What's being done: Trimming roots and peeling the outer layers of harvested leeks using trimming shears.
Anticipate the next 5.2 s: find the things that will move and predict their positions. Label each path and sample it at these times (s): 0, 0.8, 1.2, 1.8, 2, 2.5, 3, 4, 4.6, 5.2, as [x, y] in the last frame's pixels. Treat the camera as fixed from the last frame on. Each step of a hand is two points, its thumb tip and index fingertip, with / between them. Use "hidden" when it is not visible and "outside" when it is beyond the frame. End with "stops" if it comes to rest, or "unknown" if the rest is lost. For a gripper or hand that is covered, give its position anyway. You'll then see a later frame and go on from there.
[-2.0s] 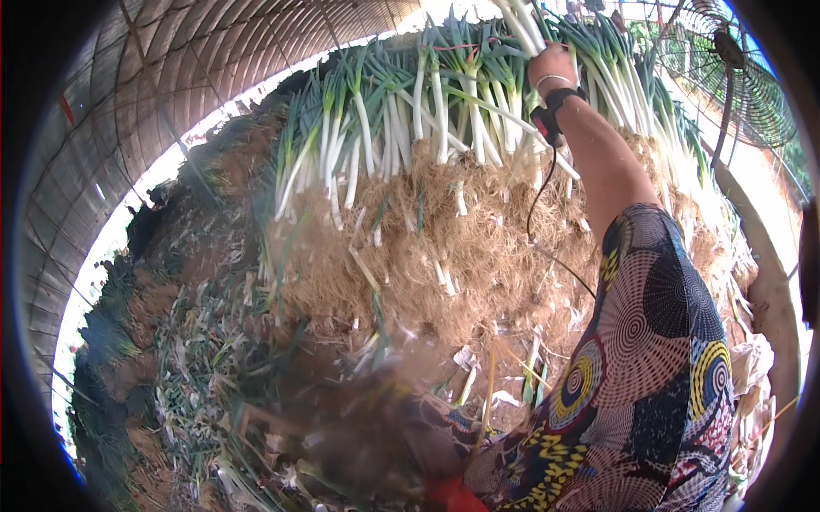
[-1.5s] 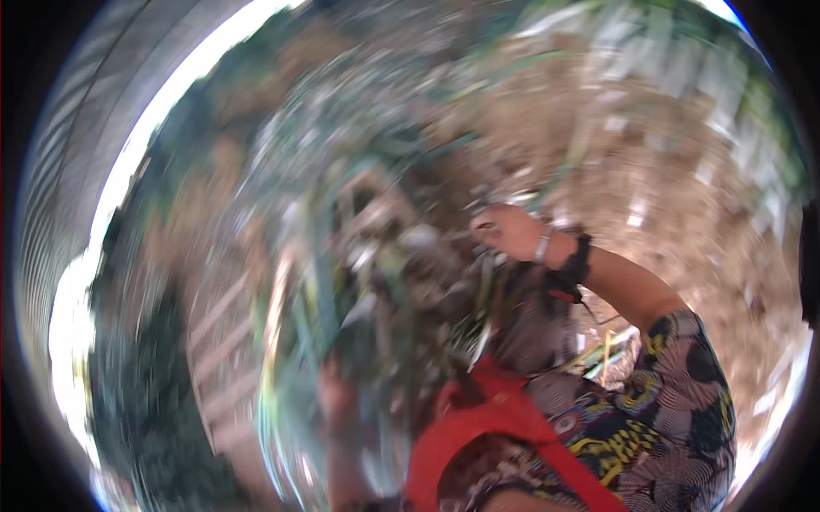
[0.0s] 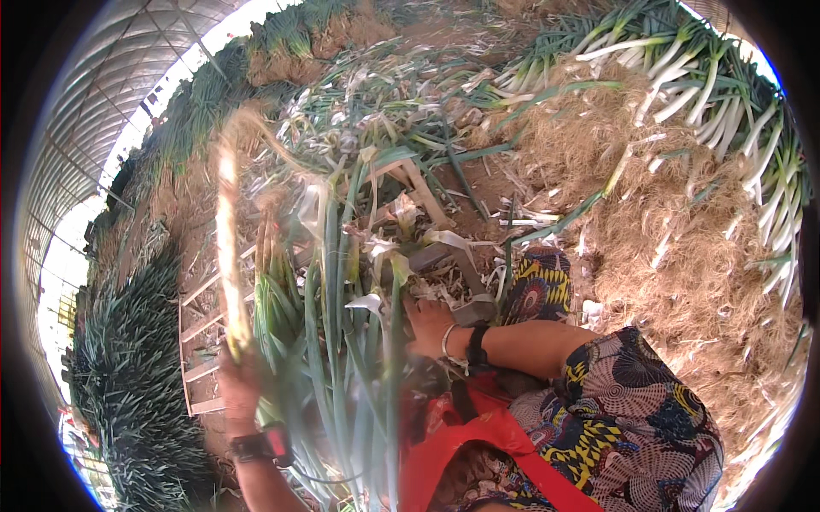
single long leek: [237, 326] [347, 354] [350, 357] [353, 362] [348, 362] [364, 368] [371, 374] [345, 351] [346, 338] [331, 350]
metal trimming shears: hidden [405, 383] [397, 386] [398, 374] [422, 405] [425, 406] [426, 411] hidden hidden [365, 330]
left hand: [249, 348]/[239, 340] [343, 367]/[347, 363] [353, 378]/[353, 371] [358, 384]/[349, 380] [360, 391]/[349, 379] [357, 386]/[358, 381] [359, 391]/[356, 384] [355, 374]/[337, 372] [350, 360]/[343, 357] [344, 362]/[323, 356]
right hand: [412, 343]/[411, 297] [446, 404]/[420, 383] [443, 404]/[421, 388] [440, 396]/[416, 374] [478, 425]/[454, 406] [479, 429]/[462, 404] [484, 428]/[458, 406] [376, 328]/[373, 312] [362, 334]/[360, 325] [386, 338]/[372, 325]

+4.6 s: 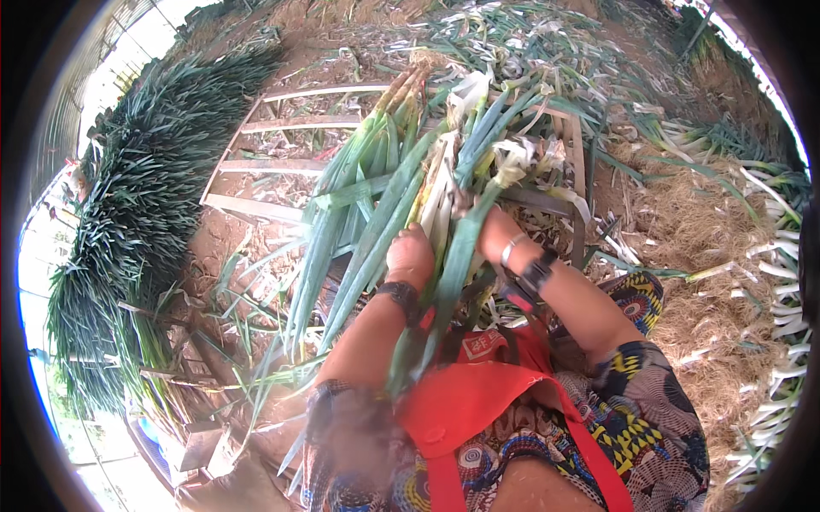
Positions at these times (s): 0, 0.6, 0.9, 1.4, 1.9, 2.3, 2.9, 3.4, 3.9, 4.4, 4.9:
single long leek: [429, 220] [412, 221] [368, 220] [350, 266] [227, 276] [310, 227] [639, 132] hidden hidden hidden hidden
metal trimming shears: hidden [468, 225] hidden hidden hidden hidden hidden hidden hidden [490, 244] [483, 239]
bundle of leek leaves and skins: hidden hidden hidden [442, 271] [440, 255] [440, 273] hidden hidden [498, 190] [491, 120] [491, 118]
left hand: [418, 242]/[411, 235] [418, 240]/[397, 221] [368, 239]/[359, 225] [343, 287]/[334, 271] [215, 296]/[212, 288] [276, 230]/[282, 216] [458, 286]/[487, 234] [480, 297]/[488, 244] [453, 261]/[438, 224] [427, 162]/[424, 144] [450, 166]/[419, 122]
right hand: [461, 227]/[460, 218] [483, 246]/[476, 225] [528, 267]/[533, 247] [485, 216]/[483, 225] [541, 175]/[531, 156] [447, 234]/[445, 213] [622, 260]/[624, 251] unknown

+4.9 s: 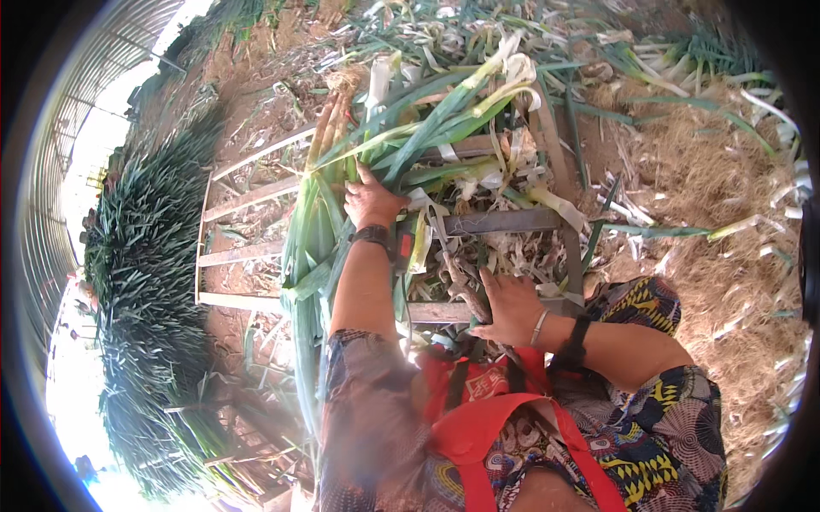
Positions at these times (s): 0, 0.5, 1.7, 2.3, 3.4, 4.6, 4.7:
metal trimming shears: [461, 284] [549, 234] hidden hidden [526, 245] [413, 207] [416, 204]
bunch of leeks: [320, 192] [320, 192] [320, 192] [321, 204] [371, 247] [405, 275] [406, 276]
bundle of leek leaves and skins: [429, 134] [418, 176] [319, 394] outside hidden hidden hidden
left hand: [407, 200]/[356, 165] [378, 253]/[361, 225] [284, 369]/[294, 350] [296, 257]/[296, 243] [339, 279]/[340, 263] [383, 319]/[364, 297] [382, 318]/[362, 296]
right hand: [482, 328]/[490, 271] [544, 270]/[571, 221] [357, 415]/[342, 381] outside [523, 285]/[546, 234] [430, 235]/[433, 197] [429, 233]/[434, 193]

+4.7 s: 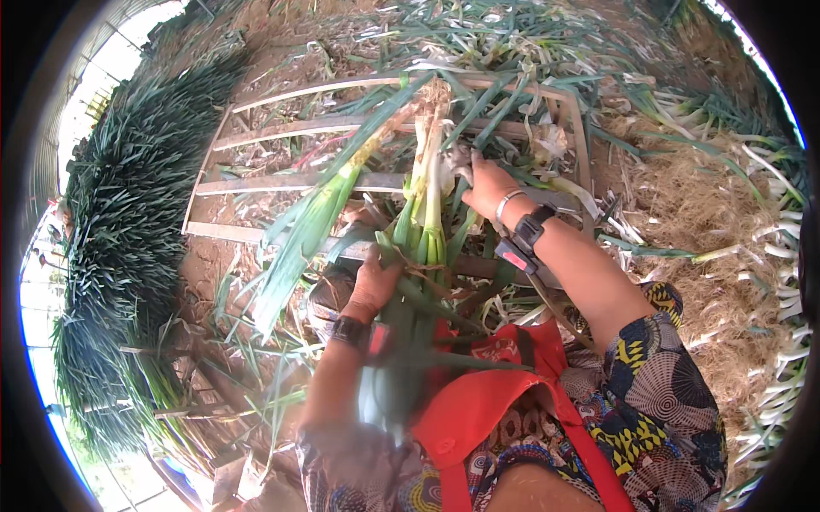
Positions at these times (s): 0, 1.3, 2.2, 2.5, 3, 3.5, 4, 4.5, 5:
metal trimming shears: [461, 164] [471, 190] [507, 237] [478, 265] [459, 272] [446, 194] [446, 170] [471, 238] [486, 212]
bunch of leeks: [422, 237] [423, 239] [428, 291] [421, 275] [427, 272] [425, 273] [426, 267] [419, 272] [435, 275]
left hand: [403, 265]/[383, 242] [440, 249]/[424, 236] [427, 269]/[411, 255] [409, 255]/[391, 246] [402, 245]/[390, 250] [400, 251]/[385, 242] [425, 258]/[399, 243] [406, 268]/[391, 250] [440, 283]/[418, 274]
right hand: [468, 192]/[479, 158] [488, 229]/[491, 182] [515, 273]/[531, 223] [502, 315]/[503, 272] [479, 308]/[483, 269] [457, 224]/[470, 209] [457, 200]/[467, 190] [491, 272]/[490, 240] [500, 249]/[506, 231]

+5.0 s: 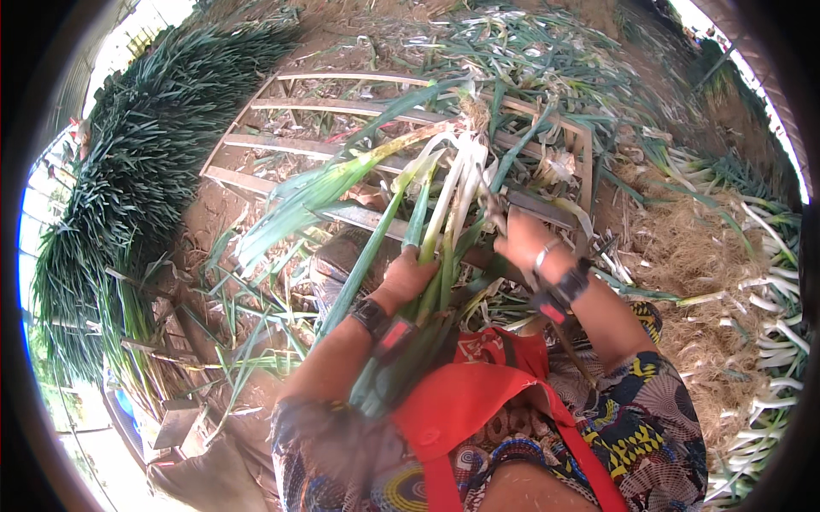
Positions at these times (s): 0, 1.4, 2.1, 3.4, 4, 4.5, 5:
metal trimming shears: [493, 207] [459, 255] [476, 215] [482, 210] [500, 205] [478, 169] [482, 182]
bunch of leeks: [437, 250] [418, 246] [422, 245] [425, 238] [426, 226] stops
single long leek: [359, 166] [402, 179] [423, 188] [398, 164] [411, 178] [416, 179] [404, 176]
left hand: [437, 265]/[418, 255] [402, 194]/[390, 180] [422, 214]/[414, 198] [395, 181]/[388, 166] [415, 219]/[403, 211] [424, 209]/[407, 202] [422, 219]/[407, 206]
right hand: [499, 242]/[508, 229] [473, 292]/[470, 254] [481, 245]/[494, 226] [483, 244]/[490, 227] [503, 239]/[517, 225] [476, 189]/[492, 188] [483, 208]/[498, 199]

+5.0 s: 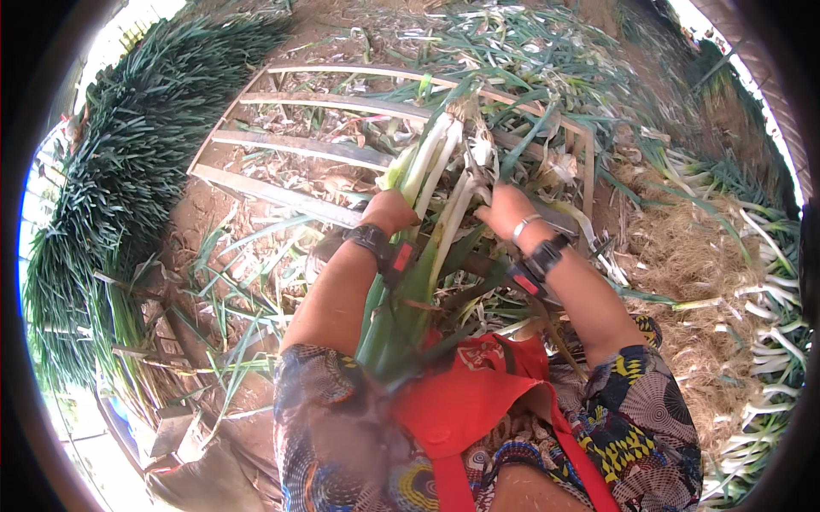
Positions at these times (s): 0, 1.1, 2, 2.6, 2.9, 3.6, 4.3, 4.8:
bunch of leeks: [420, 230] [428, 241] [472, 231] [440, 282] [395, 284] [405, 299] [327, 292] [326, 279]
bundle of leek leaves and skins: hidden hidden hidden hidden [482, 283] [489, 253] [504, 235] [536, 9]
left hand: [416, 221]/[400, 208] [422, 226]/[407, 201] [453, 256]/[429, 215] [428, 305]/[428, 240] [385, 303]/[394, 253] [412, 328]/[402, 294] [338, 302]/[347, 284] [342, 297]/[351, 274]
right hand: [480, 211]/[495, 201] [492, 205]/[481, 212] [494, 218]/[481, 208] [566, 209]/[548, 174] [520, 201]/[517, 178] [545, 133]/[552, 126] [520, 273]/[499, 240] outside

